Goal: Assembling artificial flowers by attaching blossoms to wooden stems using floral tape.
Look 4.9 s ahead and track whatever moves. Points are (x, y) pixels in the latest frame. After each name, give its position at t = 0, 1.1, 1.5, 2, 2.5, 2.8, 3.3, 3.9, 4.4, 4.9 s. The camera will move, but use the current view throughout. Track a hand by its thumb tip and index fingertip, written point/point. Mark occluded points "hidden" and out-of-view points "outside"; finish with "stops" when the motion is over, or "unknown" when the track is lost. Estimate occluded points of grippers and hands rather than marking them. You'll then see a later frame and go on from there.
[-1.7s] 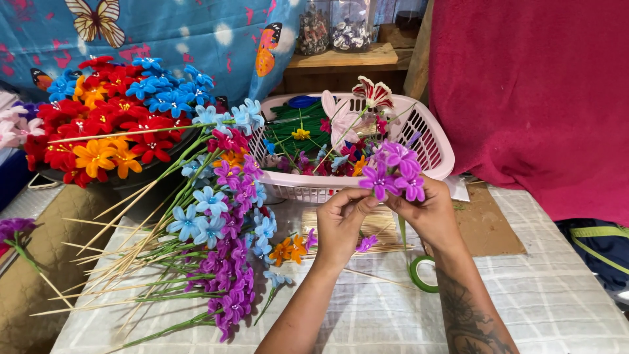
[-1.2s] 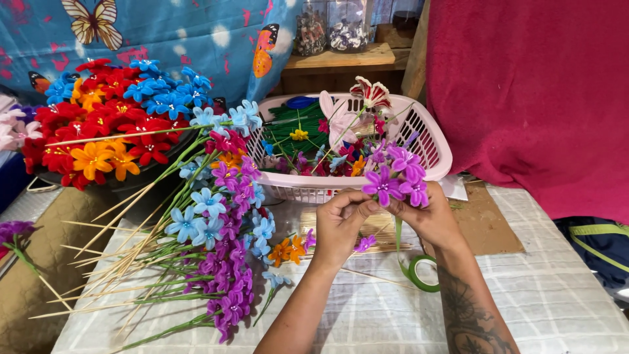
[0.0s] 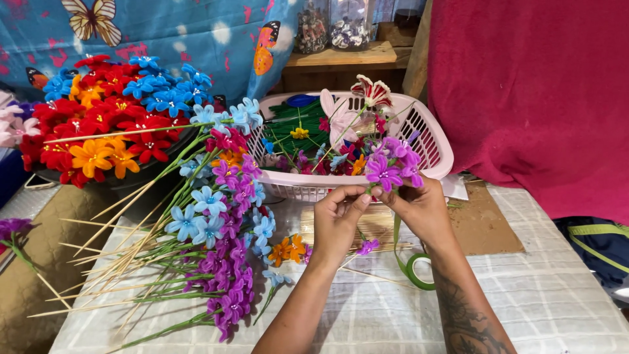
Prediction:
purple flower bunch on a wooden stem: (392, 169) (388, 178) (389, 169) (378, 160) (386, 164) (385, 161) (381, 158) (379, 161) stops
left hand: (369, 196)/(367, 189) (368, 212)/(371, 208) (367, 203)/(372, 203) (368, 197)/(372, 192) (362, 190)/(371, 197) (359, 188)/(368, 199) (357, 187)/(366, 202) (362, 197)/(372, 205) (359, 190)/(368, 199) (359, 192)/(369, 203)
right hand: (375, 194)/(378, 190) (374, 200)/(373, 196) (369, 199)/(374, 199) (368, 191)/(372, 187) stops

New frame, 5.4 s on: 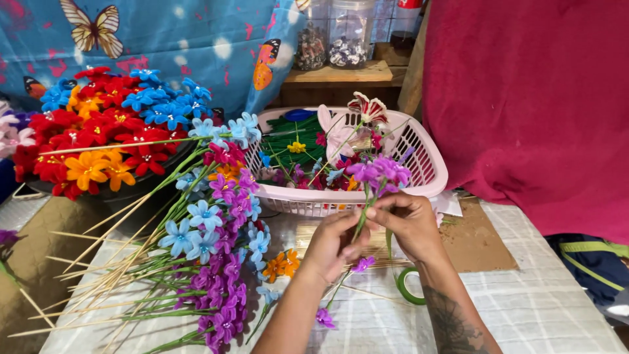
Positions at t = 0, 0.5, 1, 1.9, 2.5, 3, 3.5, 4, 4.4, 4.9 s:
purple flower bunch on a wooden stem: (377, 179) (401, 206) (398, 204) (342, 242) (323, 226) (374, 184) (380, 187) (390, 183) (377, 181) (380, 182)
left hand: (358, 210)/(371, 223) (369, 217)/(369, 213) (371, 217)/(367, 214) (346, 236)/(347, 226) (357, 245)/(353, 230) (355, 205)/(354, 200) (355, 206)/(357, 201) (365, 210)/(362, 201) (354, 207)/(355, 203) (354, 209)/(356, 204)
right hand: (366, 213)/(370, 208) (384, 218)/(384, 206) (406, 214)/(413, 185) (381, 259)/(398, 200) (386, 240)/(388, 198) (359, 226)/(357, 203) (369, 224)/(367, 205) (367, 205)/(370, 203) stops

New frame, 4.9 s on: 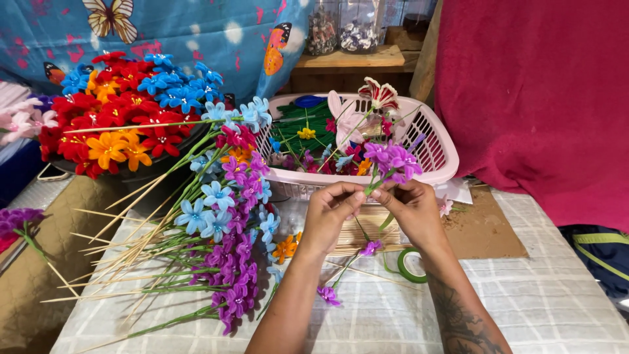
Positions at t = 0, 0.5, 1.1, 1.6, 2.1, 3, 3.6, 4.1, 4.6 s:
purple flower bunch on a wooden stem: (389, 166) (386, 170) (391, 162) (384, 158) (380, 152) (391, 159) (392, 165) (390, 172) (389, 164)
left hand: (363, 193)/(364, 189) (362, 202)/(366, 189) (367, 189)/(370, 194) (359, 187)/(364, 191) (356, 186)/(361, 187) (368, 190)/(375, 195) (366, 190)/(367, 199) (363, 198)/(369, 198) (363, 197)/(371, 206)
right hand: (373, 192)/(377, 190) (361, 191)/(359, 194) (372, 185)/(375, 186) (369, 186)/(370, 190) (387, 184)/(389, 182) (377, 190)/(378, 185) (368, 193)/(373, 189) (360, 205)/(358, 196) (367, 197)/(363, 189)

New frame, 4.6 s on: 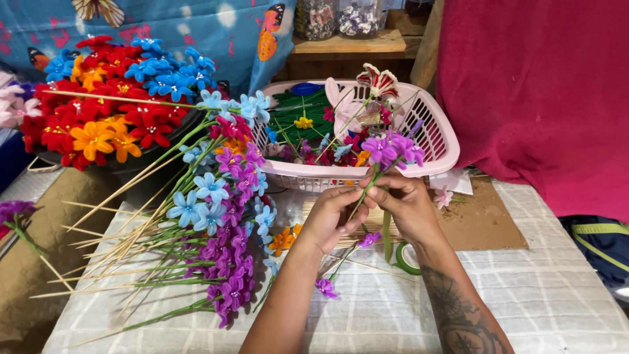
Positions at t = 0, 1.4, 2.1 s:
purple flower bunch on a wooden stem: (389, 156) (383, 141) (398, 158)
left hand: (361, 190)/(370, 200) (356, 181)/(364, 186) (367, 208)/(376, 206)
right hand: (366, 190)/(362, 181) (370, 180)/(371, 178) (378, 202)/(366, 198)

